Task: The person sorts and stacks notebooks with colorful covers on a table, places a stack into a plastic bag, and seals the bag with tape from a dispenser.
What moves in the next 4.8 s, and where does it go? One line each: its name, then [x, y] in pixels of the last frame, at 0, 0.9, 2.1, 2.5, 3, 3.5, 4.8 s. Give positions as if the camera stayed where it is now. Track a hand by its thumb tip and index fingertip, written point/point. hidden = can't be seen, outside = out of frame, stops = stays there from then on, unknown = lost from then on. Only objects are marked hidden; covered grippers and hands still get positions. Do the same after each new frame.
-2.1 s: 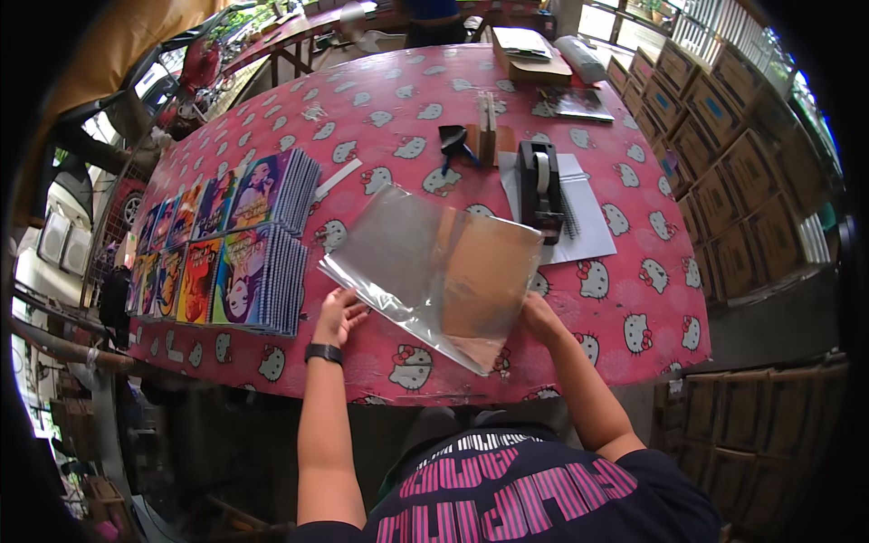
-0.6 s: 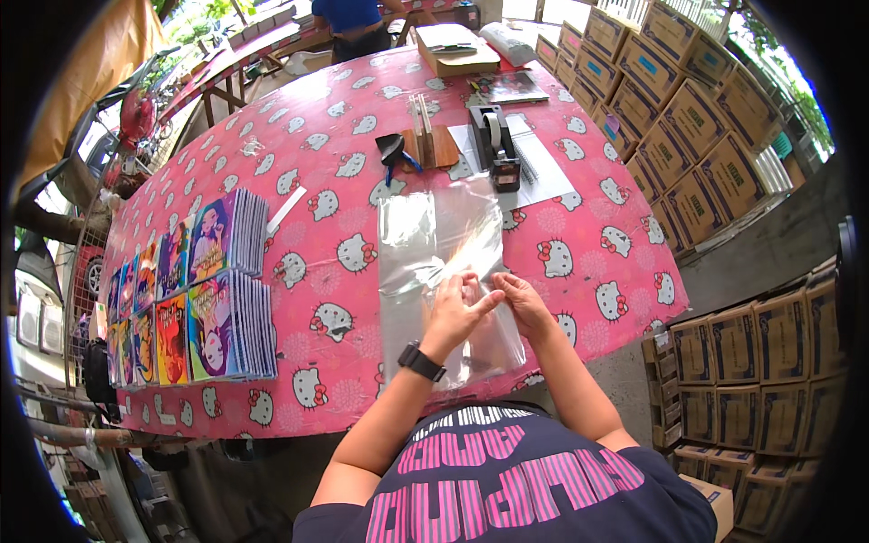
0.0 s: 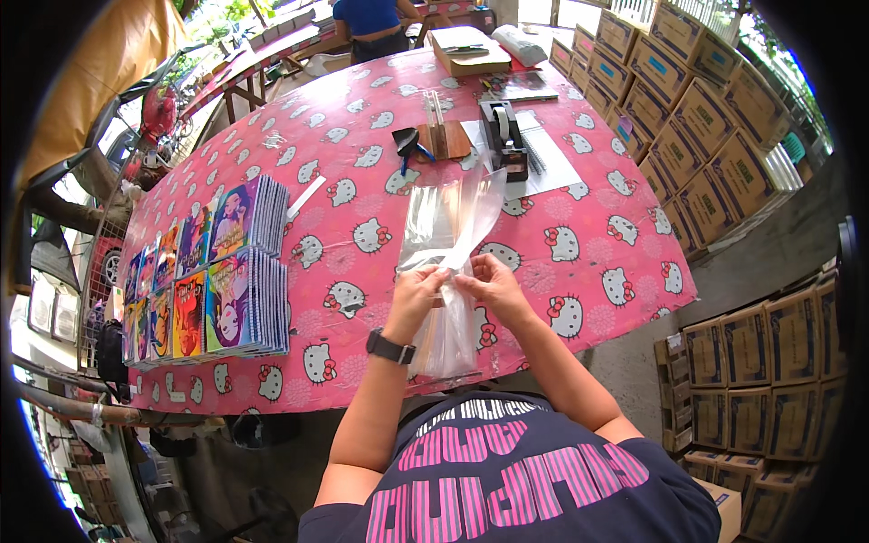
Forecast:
clear plastic wrapping sheet: [448, 271] [423, 286] [347, 307] stops
green and purple Glam Girl notebook: [228, 304] [228, 304] [258, 291] [237, 378] [269, 409] hidden hidden
violet and orange Glam Girl notebook: [234, 220] [234, 220] [234, 220] [234, 220] [220, 217] [235, 415] hidden
red and yellow Glam Girl notebook: [189, 315] [189, 315] [189, 315] [189, 315] [189, 315] [189, 315] [181, 424]
teal and navy Glam Girl notebook: [194, 240] [194, 240] [194, 240] [194, 240] [194, 240] [194, 240] [153, 384]
left hand: [446, 267]/[454, 271] [436, 319]/[414, 291] [233, 371]/[253, 370] [197, 393]/[225, 372] [252, 416]/[253, 405] [233, 412]/[233, 395] [168, 385]/[191, 385]
right hand: [457, 277]/[464, 268] [540, 280]/[543, 272] [287, 274]/[298, 253] [238, 325]/[245, 309] [220, 219]/[220, 217] [219, 417]/[209, 403] [180, 415]/[175, 409]

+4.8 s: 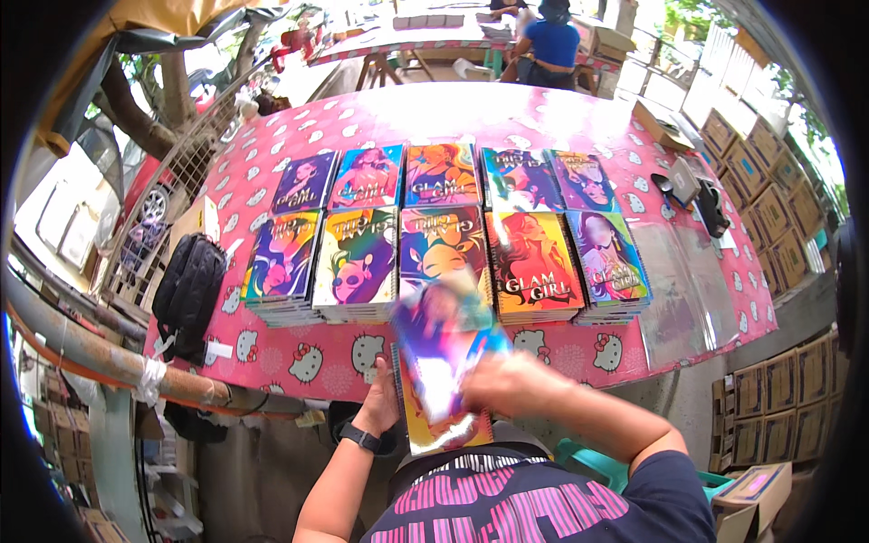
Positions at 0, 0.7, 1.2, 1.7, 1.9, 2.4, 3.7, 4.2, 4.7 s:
Glam Girl notebook with headband girl: [443, 247] [397, 374] [426, 389] hidden hidden hidden hidden hidden hidden
orange Glam Girl notebook: [441, 175] [441, 175] [445, 173] [400, 389] [425, 383] [407, 383] hidden hidden hidden
cream Glam Girl notebook with sunglasses girl: [357, 258] [357, 258] [357, 258] [357, 258] [357, 258] [343, 259] [362, 368] [381, 381] [397, 381]
left hand: [384, 357]/[423, 361] [378, 360]/[421, 363] [410, 381]/[411, 376] [375, 357]/[410, 358] [372, 356]/[411, 356] [389, 375]/[395, 357] [346, 368]/[369, 364] [369, 386]/[377, 373] [378, 389]/[380, 376]
right hand: [481, 402]/[465, 394] [436, 404]/[425, 392] [434, 201]/[431, 191] [406, 405]/[399, 388] [398, 318]/[393, 291] [373, 304]/[364, 291] [395, 415]/[379, 406] [396, 386]/[386, 363] [338, 216]/[348, 193]

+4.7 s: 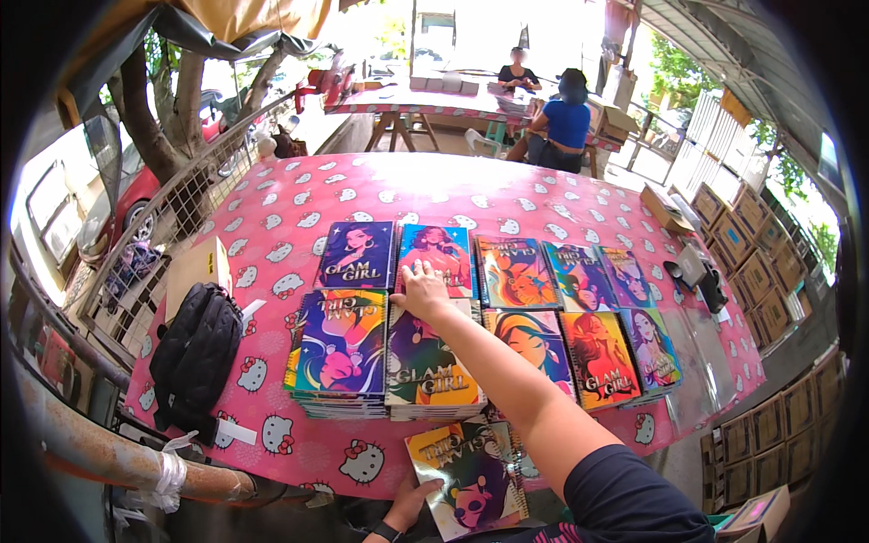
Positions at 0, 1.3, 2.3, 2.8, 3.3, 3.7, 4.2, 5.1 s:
pink and blue Glam Girl notebook: [434, 261] [463, 481] hidden hidden hidden hidden hidden hidden
rainbow Glam Girl notebook: [338, 342] [340, 360] hidden hidden hidden hidden hidden hidden
dark purple Glam Girl notebook: [356, 255] [356, 255] [360, 243] [425, 495] [453, 483] hidden hidden hidden
stack of spiral notebooks: hidden hidden hidden hidden [455, 483] [475, 475] [469, 449] [717, 386]
right hand: [394, 296]/[406, 271] [385, 391]/[358, 373] [388, 251]/[384, 250] [464, 481]/[472, 450] [488, 478]/[501, 445] [533, 496]/[536, 427] [498, 475]/[525, 422] [731, 402]/[739, 369]

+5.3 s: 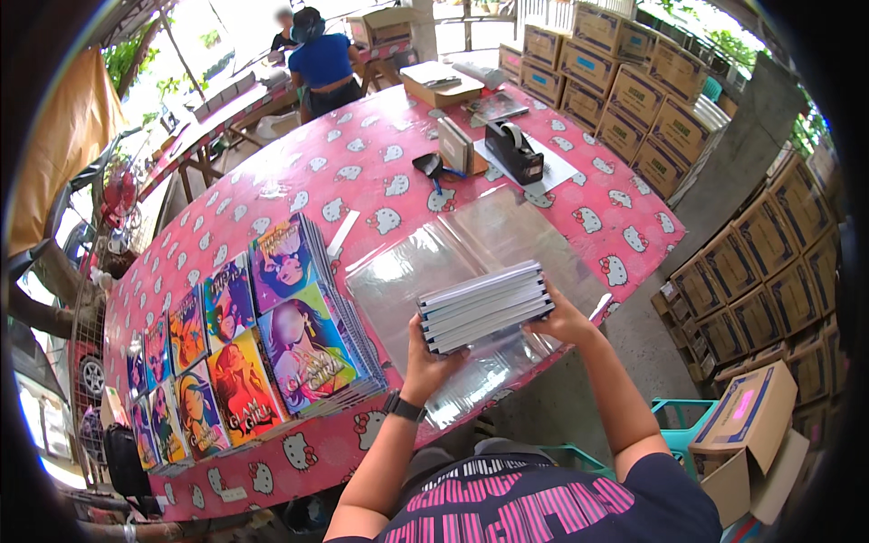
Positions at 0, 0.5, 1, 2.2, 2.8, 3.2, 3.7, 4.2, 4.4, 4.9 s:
clear plastic wrapping sheet: [468, 292] [468, 292] [468, 292] [478, 299] [483, 286] [483, 286] [483, 286] [480, 291] [483, 291] [507, 271]
stack of spiral notebooks: [485, 310] [483, 296] [471, 288] [488, 291] [480, 290] [479, 286] [478, 293] [479, 294] [479, 292] [489, 278]
left hand: [469, 359]/[435, 314] [479, 336]/[442, 303] [470, 302]/[449, 294] [502, 339]/[455, 313] [447, 304]/[433, 296] [447, 306]/[433, 297] [447, 307]/[432, 297] [447, 307]/[433, 299] [448, 305]/[434, 297] [521, 233]/[501, 232]
right hand: [522, 333]/[524, 271] [512, 317]/[501, 280] [506, 282]/[493, 259] [514, 224]/[511, 209] [504, 265]/[496, 248] [501, 256]/[493, 239] [500, 231]/[493, 225] [505, 213]/[502, 202] [516, 211]/[515, 207] [516, 218]/[523, 223]

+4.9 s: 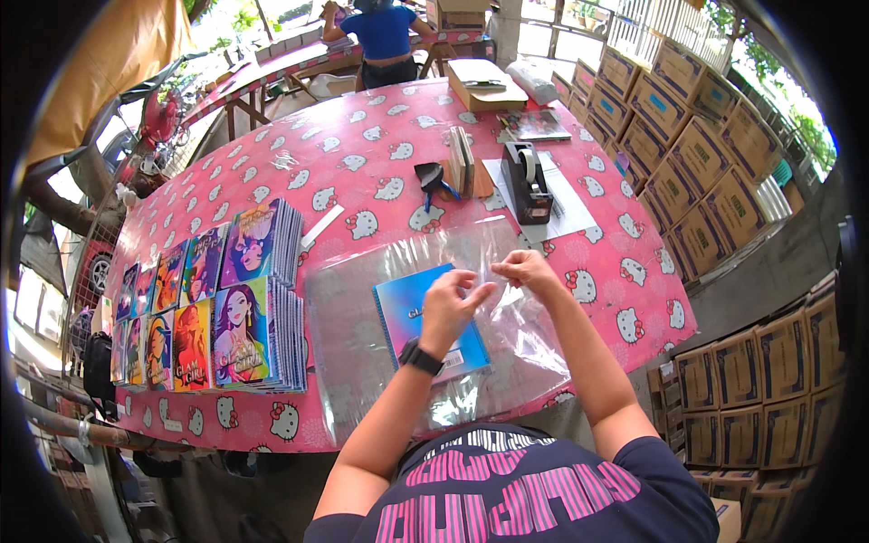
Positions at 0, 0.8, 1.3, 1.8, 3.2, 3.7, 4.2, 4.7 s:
left hand: [482, 287]/[464, 278] [474, 278]/[471, 282] [482, 282]/[478, 285] [477, 274]/[460, 286] [413, 302]/[359, 286] [432, 337]/[374, 322] [427, 334]/[368, 307] [401, 339]/[371, 319]
right hand: [493, 264]/[502, 271] [527, 260]/[537, 261] [486, 312]/[505, 317] [512, 310]/[517, 310] [465, 415]/[465, 409] [494, 332]/[501, 306] [471, 301]/[474, 279] [452, 352]/[471, 324]

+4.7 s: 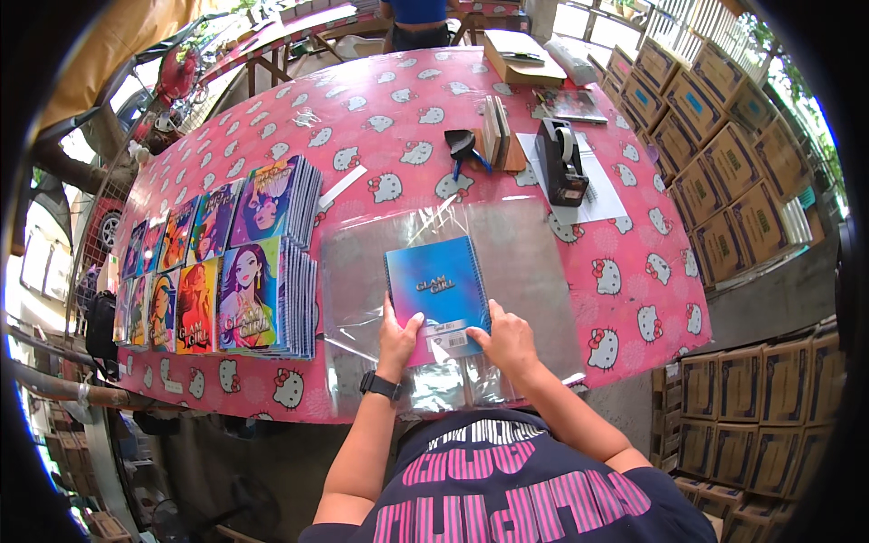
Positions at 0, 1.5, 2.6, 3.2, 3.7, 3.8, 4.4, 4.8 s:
left hand: [417, 312]/[387, 289] [361, 379]/[342, 364] [415, 330]/[419, 307] [436, 323]/[424, 281] [465, 315]/[462, 274] [465, 317]/[461, 278] unknown

